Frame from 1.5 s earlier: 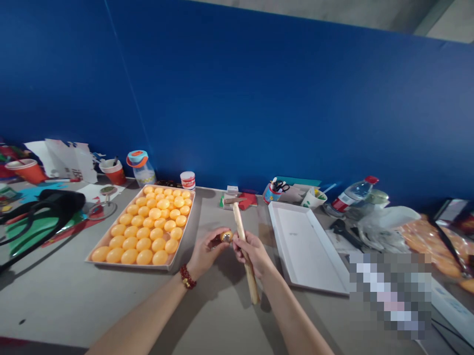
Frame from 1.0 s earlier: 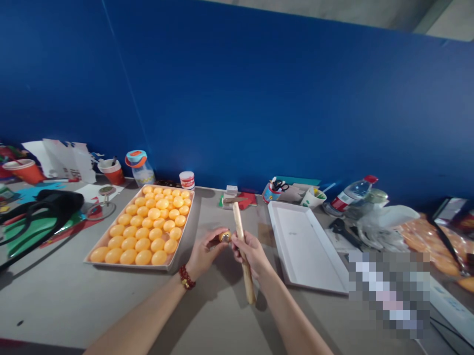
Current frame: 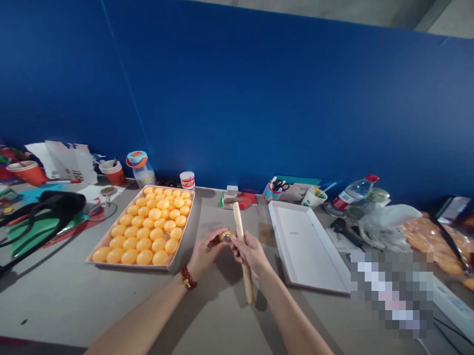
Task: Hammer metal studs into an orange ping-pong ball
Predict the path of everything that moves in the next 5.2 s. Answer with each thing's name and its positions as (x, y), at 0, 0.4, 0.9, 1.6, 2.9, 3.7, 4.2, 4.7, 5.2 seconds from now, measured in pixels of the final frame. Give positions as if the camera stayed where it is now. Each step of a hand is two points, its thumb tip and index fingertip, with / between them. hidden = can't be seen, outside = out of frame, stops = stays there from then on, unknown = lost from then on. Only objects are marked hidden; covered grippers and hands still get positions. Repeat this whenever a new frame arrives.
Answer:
orange ping-pong ball with studs: (225, 237) (226, 236) (213, 225) (212, 225) (212, 223) (212, 226) (204, 238) (213, 231) (210, 239)
wooden-handled hammer: (244, 247) (243, 246) (244, 233) (246, 235) (248, 231) (246, 232) (246, 231) (247, 229) (243, 232)
left hand: (227, 243)/(228, 230) (227, 242)/(228, 229) (214, 226)/(214, 219) (212, 224)/(213, 217) (213, 227)/(212, 214) (216, 231)/(216, 220) (206, 222)/(206, 234) (212, 225)/(217, 221) (214, 229)/(215, 238)
right hand: (232, 235)/(234, 238) (233, 235)/(235, 238) (242, 238)/(246, 243) (246, 240)/(248, 246) (245, 237)/(252, 245) (242, 236)/(250, 246) (242, 236)/(250, 246) (242, 235)/(248, 244) (240, 237)/(240, 238)

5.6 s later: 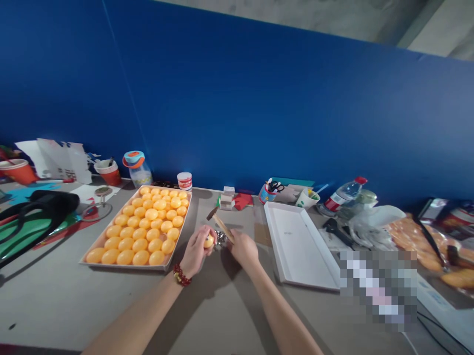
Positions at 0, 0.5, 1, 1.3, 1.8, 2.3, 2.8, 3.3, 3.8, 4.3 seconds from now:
orange ping-pong ball with studs: (209, 241) (208, 238) (216, 235) (217, 236) (220, 237) (222, 238) stops
wooden-handled hammer: (231, 238) (236, 230) (231, 236) (235, 231) (246, 241) (242, 246) stops
left hand: (209, 228)/(214, 239) (209, 227)/(213, 234) (215, 231)/(218, 230) (215, 233)/(219, 227) (223, 241)/(222, 228) (224, 242)/(225, 230) stops
right hand: (230, 241)/(230, 237) (235, 235)/(235, 232) (231, 238)/(229, 234) (236, 237)/(235, 238) (235, 233)/(238, 236) (231, 242)/(232, 240) stops

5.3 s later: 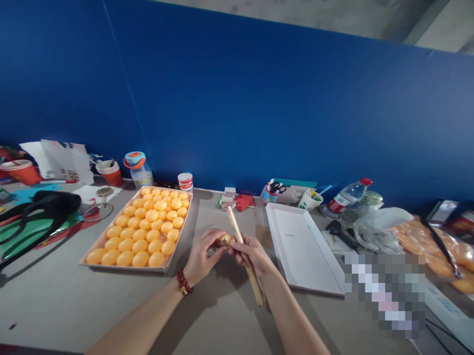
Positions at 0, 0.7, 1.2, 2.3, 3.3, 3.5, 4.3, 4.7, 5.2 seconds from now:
orange ping-pong ball with studs: (224, 241) (224, 239) (222, 239) (210, 227) (213, 224) (212, 224) (209, 218) (212, 223) (213, 224)
wooden-handled hammer: (243, 249) (241, 249) (240, 250) (242, 233) (243, 233) (237, 236) (243, 242) stops
left hand: (225, 247)/(228, 234) (223, 246)/(228, 233) (223, 246)/(227, 233) (210, 226)/(210, 221) (213, 229)/(213, 218) (212, 228)/(213, 218) (211, 219)/(209, 212) (213, 222)/(213, 215) (212, 224)/(213, 218)
right hand: (232, 242)/(233, 243) (230, 240)/(232, 242) (228, 240)/(231, 242) (235, 237)/(235, 231) (243, 237)/(239, 226) (240, 239)/(235, 227) (243, 244)/(237, 228) stops

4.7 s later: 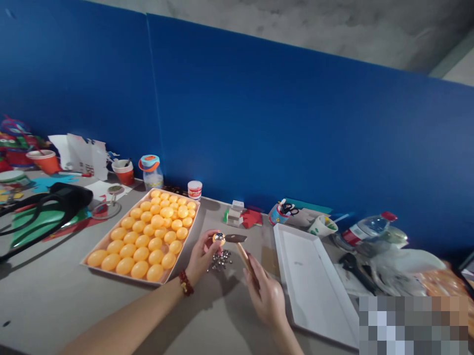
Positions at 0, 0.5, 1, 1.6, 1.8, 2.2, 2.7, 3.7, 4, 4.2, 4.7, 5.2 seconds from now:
left hand: (220, 240)/(220, 231) (218, 240)/(219, 233) (218, 241)/(220, 234) (218, 242)/(220, 234) (218, 242)/(220, 234) (218, 241)/(221, 234) (221, 244)/(223, 233) (222, 247)/(224, 234) (218, 243)/(223, 236) (220, 244)/(224, 236) (224, 251)/(221, 240) (214, 239)/(216, 237)
right hand: (249, 272)/(246, 253) (250, 272)/(246, 252) (250, 273)/(247, 253) (249, 274)/(246, 254) (252, 274)/(251, 253) (252, 273)/(250, 254) (250, 274)/(247, 255) (251, 275)/(247, 256) (249, 275)/(245, 258) (250, 275)/(245, 256) (252, 274)/(248, 256) (256, 270)/(253, 260)

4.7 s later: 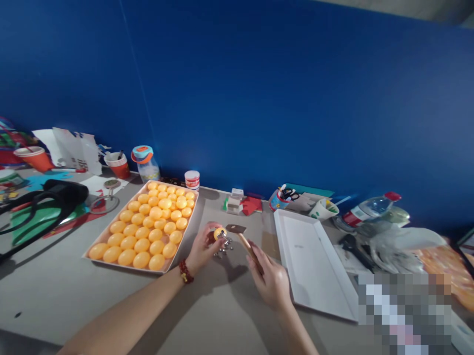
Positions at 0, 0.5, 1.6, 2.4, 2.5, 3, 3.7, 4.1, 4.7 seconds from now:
orange ping-pong ball with studs: (220, 235) (214, 231) (220, 241) (225, 242) (226, 242) (227, 246) stops
wooden-handled hammer: (254, 257) (257, 254) (242, 245) (254, 254) (256, 255) (253, 259) (252, 260) stops
left hand: (225, 239)/(221, 229) (214, 228)/(216, 226) (226, 248)/(225, 233) (227, 251)/(229, 237) stops
right hand: (253, 259)/(249, 243) (256, 255)/(254, 246) (238, 246)/(239, 250) (241, 247)/(244, 248) (242, 247)/(246, 250) (241, 250)/(242, 249) stops

